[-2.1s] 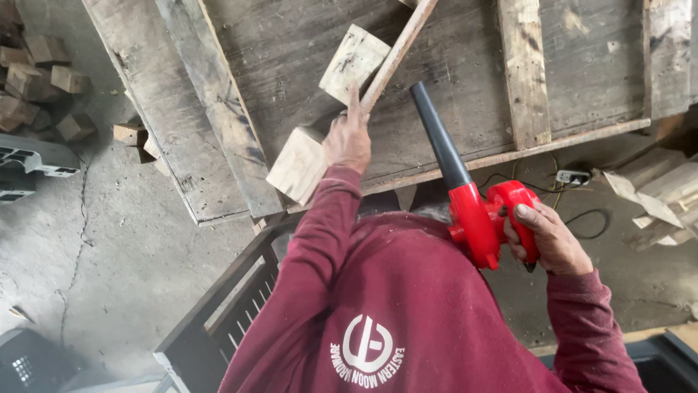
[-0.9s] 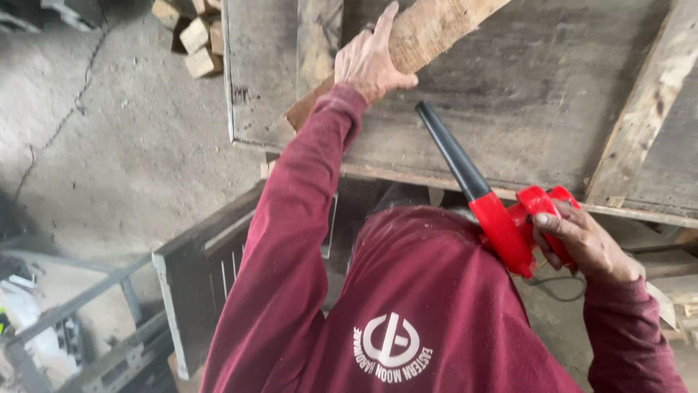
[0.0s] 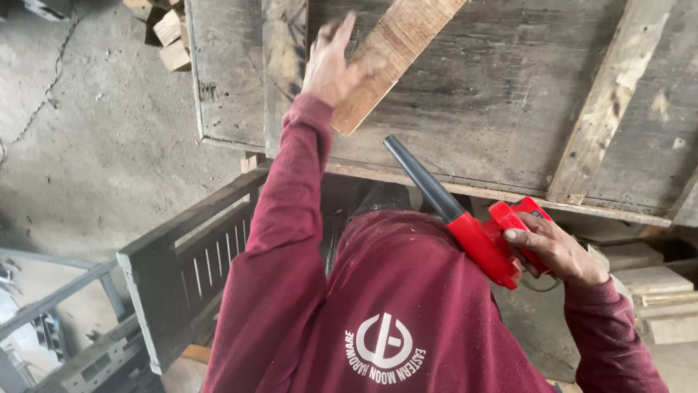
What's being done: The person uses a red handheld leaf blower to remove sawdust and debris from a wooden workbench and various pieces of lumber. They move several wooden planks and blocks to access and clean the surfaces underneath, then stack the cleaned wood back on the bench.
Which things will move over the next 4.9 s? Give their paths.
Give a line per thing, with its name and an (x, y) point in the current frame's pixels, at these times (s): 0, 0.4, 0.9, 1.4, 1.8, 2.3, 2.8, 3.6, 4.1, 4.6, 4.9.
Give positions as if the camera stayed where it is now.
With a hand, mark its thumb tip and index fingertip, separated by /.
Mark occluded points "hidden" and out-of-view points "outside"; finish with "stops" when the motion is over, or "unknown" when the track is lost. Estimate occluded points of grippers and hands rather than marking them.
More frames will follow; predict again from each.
red handheld blower: (486, 242) (494, 226) (493, 229) (525, 262) (535, 228) (530, 139) (514, 100) (532, 121) (541, 129) (554, 163) (546, 181)
pinkish-brown plank with blocks: (398, 46) (384, 42) (363, 29) (414, 54) outside (493, 51) (512, 28) stops
left hand: (389, 66)/(346, 8) (369, 99)/(330, 30) (346, 86)/(316, 5) (455, 122)/(461, 66) outside (443, 58)/(439, 44) unknown
right hand: (507, 232)/(512, 249) (520, 211)/(516, 224) (529, 225)/(518, 235) (573, 273)/(549, 274) (603, 244)/(563, 241) (635, 133)/(570, 135) (620, 67)/(549, 88) (621, 85)/(571, 115) (639, 102)/(583, 125) (661, 131)/(598, 156) (630, 138)/(589, 177)

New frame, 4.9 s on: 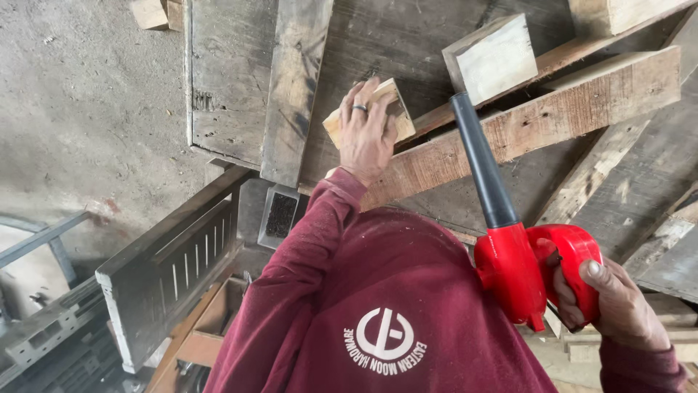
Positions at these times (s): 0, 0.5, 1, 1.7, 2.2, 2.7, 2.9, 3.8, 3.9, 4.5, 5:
red handheld blower: (520, 271) (540, 274) (527, 275) (506, 157) (518, 148) (512, 153) (547, 147) (568, 159) (556, 178) (563, 217) (562, 251)
reddish-brown plank with blocks: (496, 74) (499, 72) (469, 73) (442, 106) stops
left hand: (393, 123)/(393, 95) (498, 107)/(484, 22) (440, 81)/(431, 18) outside outside outside outside outside outside outside outside
right hand: (594, 262)/(555, 271) (631, 293)/(579, 281) (609, 287)/(559, 267) (609, 149)/(543, 155) (626, 144)/(553, 148) (624, 143)/(552, 150) (671, 145)/(585, 146) outside/(627, 158) (687, 199)/(619, 185) (662, 260)/(617, 244) (640, 311)/(602, 271)

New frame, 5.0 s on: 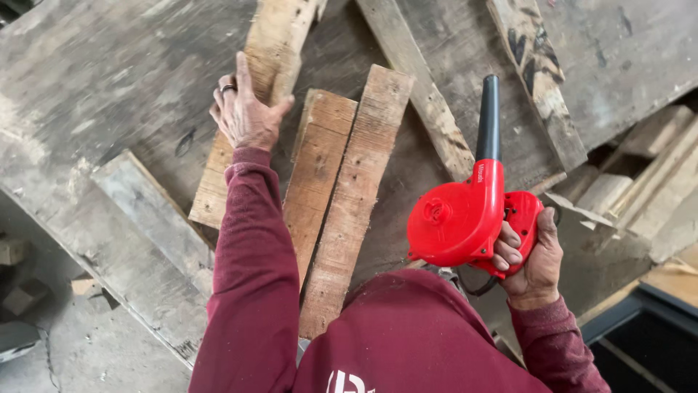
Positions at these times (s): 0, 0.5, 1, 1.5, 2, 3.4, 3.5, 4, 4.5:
red handheld blower: (467, 218) (478, 217) (508, 202) (508, 153) (502, 232) (271, 346) (279, 341) (294, 367) outside
pinkish-brown plank with blocks: (354, 196) (354, 181) (335, 192) (344, 196) (344, 201) (359, 191) stops
pale yellowish plank with blocks: (262, 82) (236, 153) stops
left hand: (290, 104)/(237, 54) (391, 189)/(383, 157) (380, 183)/(377, 156) (384, 175)/(378, 158) (382, 174)/(375, 160) (238, 357)/(236, 317) (250, 357)/(246, 314) (252, 370)/(270, 349) outside
right hand: (557, 209)/(505, 205) (553, 208)/(509, 214) (580, 182)/(539, 193) (575, 123)/(536, 140) (559, 192)/(525, 212) (261, 304)/(275, 321) (273, 288)/(285, 309) (276, 307)/(297, 326) (288, 365)/(321, 382)

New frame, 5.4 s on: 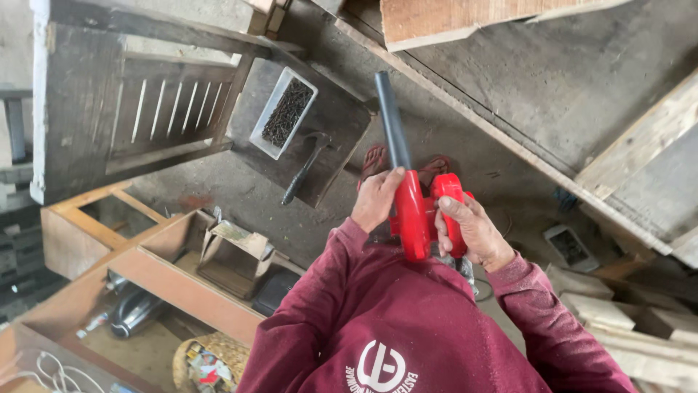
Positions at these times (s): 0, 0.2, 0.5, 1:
red handheld blower: (414, 210) (412, 220) (374, 236) (405, 274)
left hand: (399, 168)/(400, 186) (408, 180)/(402, 194) (374, 207)/(382, 204) (353, 225)/(352, 223)
right hand: (446, 196)/(437, 204) (443, 208)/(432, 218) (407, 220)/(393, 235) (432, 275)/(416, 279)

